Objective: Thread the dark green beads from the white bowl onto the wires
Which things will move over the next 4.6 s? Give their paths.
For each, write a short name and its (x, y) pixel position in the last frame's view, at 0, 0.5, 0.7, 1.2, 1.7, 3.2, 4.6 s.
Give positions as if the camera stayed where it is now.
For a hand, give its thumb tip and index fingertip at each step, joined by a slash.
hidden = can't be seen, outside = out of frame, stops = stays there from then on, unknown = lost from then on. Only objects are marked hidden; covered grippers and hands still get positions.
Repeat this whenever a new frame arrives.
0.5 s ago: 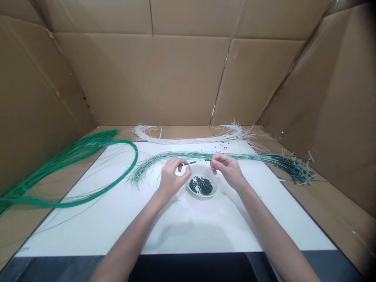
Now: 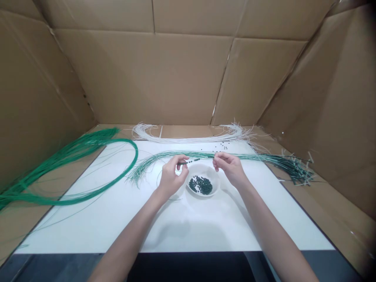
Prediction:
thin green wire with dark green beads: (189, 161) (189, 161) (189, 161) (188, 161) (178, 157) (178, 157) (179, 162)
left hand: (184, 166)/(187, 160) (185, 167)/(188, 160) (184, 166)/(188, 161) (185, 167)/(188, 157) (198, 173)/(200, 170) (195, 170)/(197, 169) (193, 168)/(196, 170)
right hand: (214, 159)/(215, 161) (215, 159)/(215, 161) (214, 159)/(215, 161) (213, 160)/(214, 163) (202, 171)/(202, 173) (203, 168)/(201, 168) (204, 168)/(203, 156)

